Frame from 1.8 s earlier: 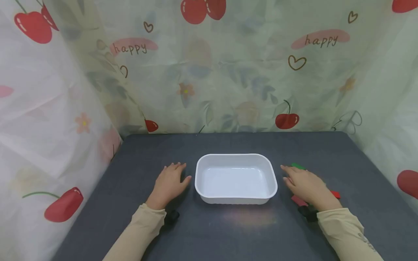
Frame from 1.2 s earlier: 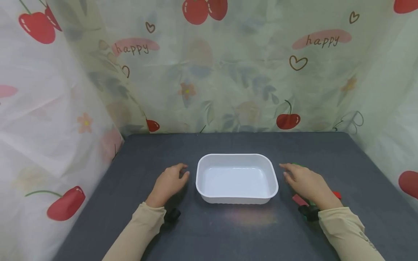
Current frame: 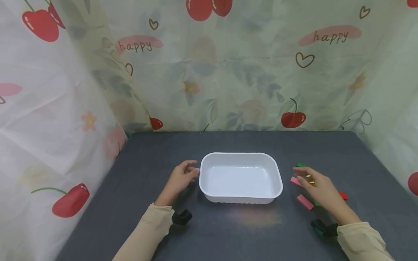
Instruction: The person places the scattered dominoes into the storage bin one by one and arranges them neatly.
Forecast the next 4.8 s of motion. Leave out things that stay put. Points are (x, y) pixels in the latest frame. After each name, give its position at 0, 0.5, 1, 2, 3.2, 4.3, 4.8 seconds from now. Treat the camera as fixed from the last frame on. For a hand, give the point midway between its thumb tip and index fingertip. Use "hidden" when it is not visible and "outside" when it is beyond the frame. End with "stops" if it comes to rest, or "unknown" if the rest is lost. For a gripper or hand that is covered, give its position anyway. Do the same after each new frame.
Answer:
right hand: (291, 172) (295, 185) (298, 193) (301, 199) stops

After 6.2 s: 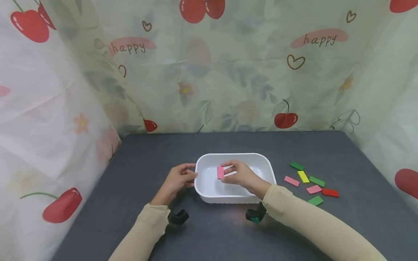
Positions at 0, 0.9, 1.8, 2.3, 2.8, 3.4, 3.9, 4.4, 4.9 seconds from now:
pink domino: (220, 173) (214, 182) (214, 182) (210, 182) (206, 182) stops
right hand: (221, 172) (215, 180) (217, 180) (212, 180) (209, 179) (208, 179) (208, 175) (219, 160) (264, 148)

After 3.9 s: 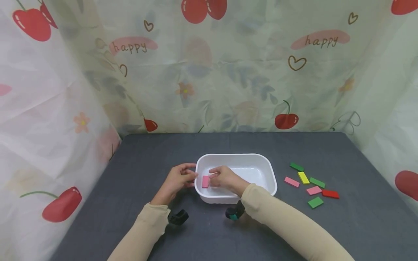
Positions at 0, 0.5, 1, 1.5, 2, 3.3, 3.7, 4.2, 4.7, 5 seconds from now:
right hand: (208, 176) (220, 160) (265, 149) (309, 153) (300, 172) (289, 181) (288, 181) stops

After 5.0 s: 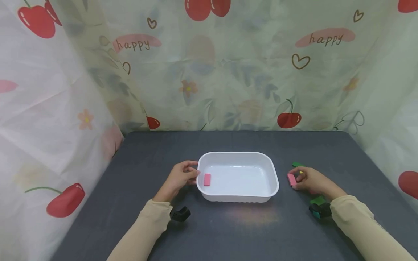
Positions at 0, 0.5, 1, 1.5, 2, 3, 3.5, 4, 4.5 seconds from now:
pink domino: (292, 180) (290, 164) (263, 163) (243, 171) (235, 177) (232, 182) stops
right hand: (288, 179) (284, 163) (261, 161) (242, 169) (234, 176) (231, 181) (231, 181) (231, 181) (234, 178)

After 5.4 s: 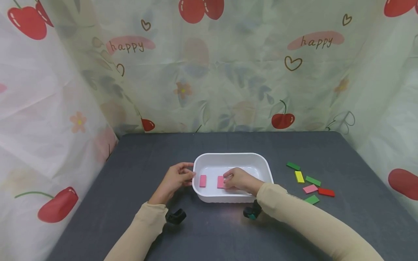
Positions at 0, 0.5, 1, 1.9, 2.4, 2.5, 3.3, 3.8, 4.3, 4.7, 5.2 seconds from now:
pink domino: (221, 182) (214, 182) (211, 181) stops
right hand: (223, 179) (216, 180) (214, 179) (212, 179) (212, 178) (212, 178) (250, 157) (289, 160) (308, 179) (309, 184) (307, 188)

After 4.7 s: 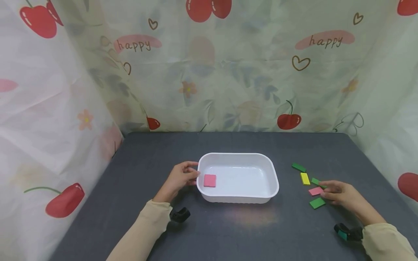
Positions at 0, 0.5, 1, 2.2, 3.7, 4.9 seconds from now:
pink domino: (316, 191) (315, 191) (313, 190) (313, 191) (263, 169) (231, 178)
right hand: (315, 186) (313, 190) (311, 191) (308, 189) (261, 168) (231, 176)

